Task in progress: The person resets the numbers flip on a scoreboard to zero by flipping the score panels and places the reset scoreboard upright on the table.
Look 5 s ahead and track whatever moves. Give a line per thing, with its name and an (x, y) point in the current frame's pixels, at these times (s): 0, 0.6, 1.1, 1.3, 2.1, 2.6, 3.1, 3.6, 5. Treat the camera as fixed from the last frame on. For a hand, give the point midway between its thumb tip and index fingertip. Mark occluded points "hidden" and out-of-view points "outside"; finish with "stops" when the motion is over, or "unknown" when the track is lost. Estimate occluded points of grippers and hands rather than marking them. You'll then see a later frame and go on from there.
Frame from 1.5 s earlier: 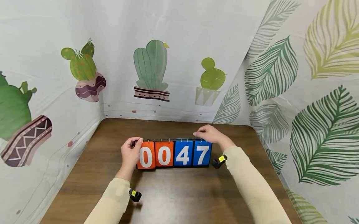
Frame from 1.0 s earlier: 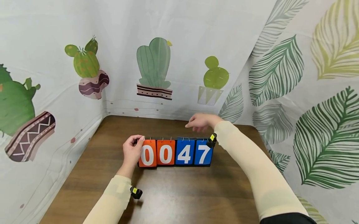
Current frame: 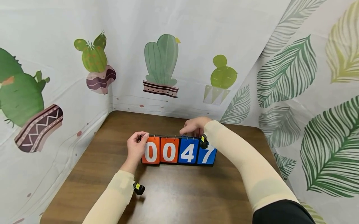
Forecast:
blue number flip card: hidden hidden hidden hidden (188, 133) (190, 132) (187, 129) (188, 124) (190, 136)
right hand: (178, 133) (175, 135) (175, 136) (175, 136) (176, 129) (176, 124) (180, 120) (183, 115) (186, 137)

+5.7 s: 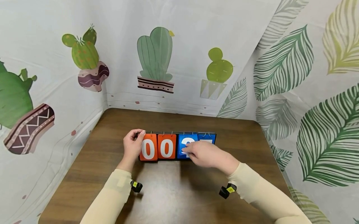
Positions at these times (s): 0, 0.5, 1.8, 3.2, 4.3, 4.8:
right hand: (181, 153) (179, 158) (180, 158) (177, 136) (175, 133) (176, 129)

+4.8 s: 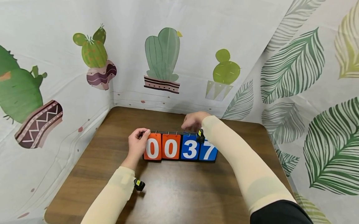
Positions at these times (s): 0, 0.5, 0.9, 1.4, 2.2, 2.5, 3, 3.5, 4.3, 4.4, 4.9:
blue number flip card: hidden (193, 129) (194, 126) (195, 121) (195, 120) (194, 121) (195, 124) (194, 130) (191, 137) (192, 139) (192, 146)
right hand: (181, 129) (182, 124) (186, 118) (189, 113) (186, 110) (185, 112) (191, 117) (188, 127) (186, 142) (185, 145) (183, 158)

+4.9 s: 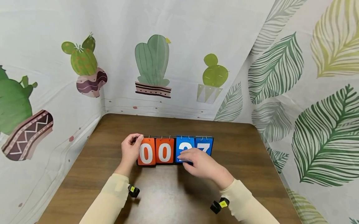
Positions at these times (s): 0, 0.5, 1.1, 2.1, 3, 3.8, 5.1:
right hand: (177, 161) (175, 165) (174, 163) (167, 145) (174, 129) (172, 135) (174, 132)

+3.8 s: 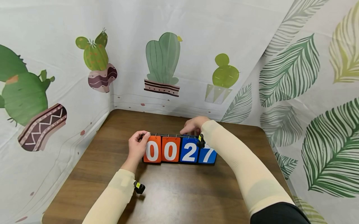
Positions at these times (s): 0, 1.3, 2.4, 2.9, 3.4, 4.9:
blue number flip card: hidden (193, 132) (193, 132) (192, 132) (192, 130) (193, 123)
right hand: (179, 134) (181, 131) (185, 125) (183, 127) (184, 125) (189, 113)

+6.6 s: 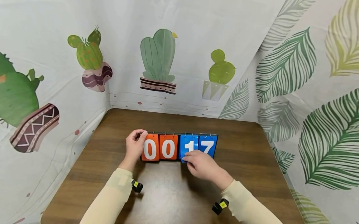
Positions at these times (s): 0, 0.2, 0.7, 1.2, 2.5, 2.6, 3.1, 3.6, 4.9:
right hand: (180, 162) (180, 161) (179, 160) (178, 161) (180, 142) (180, 134) (180, 119) (179, 132) (177, 128)

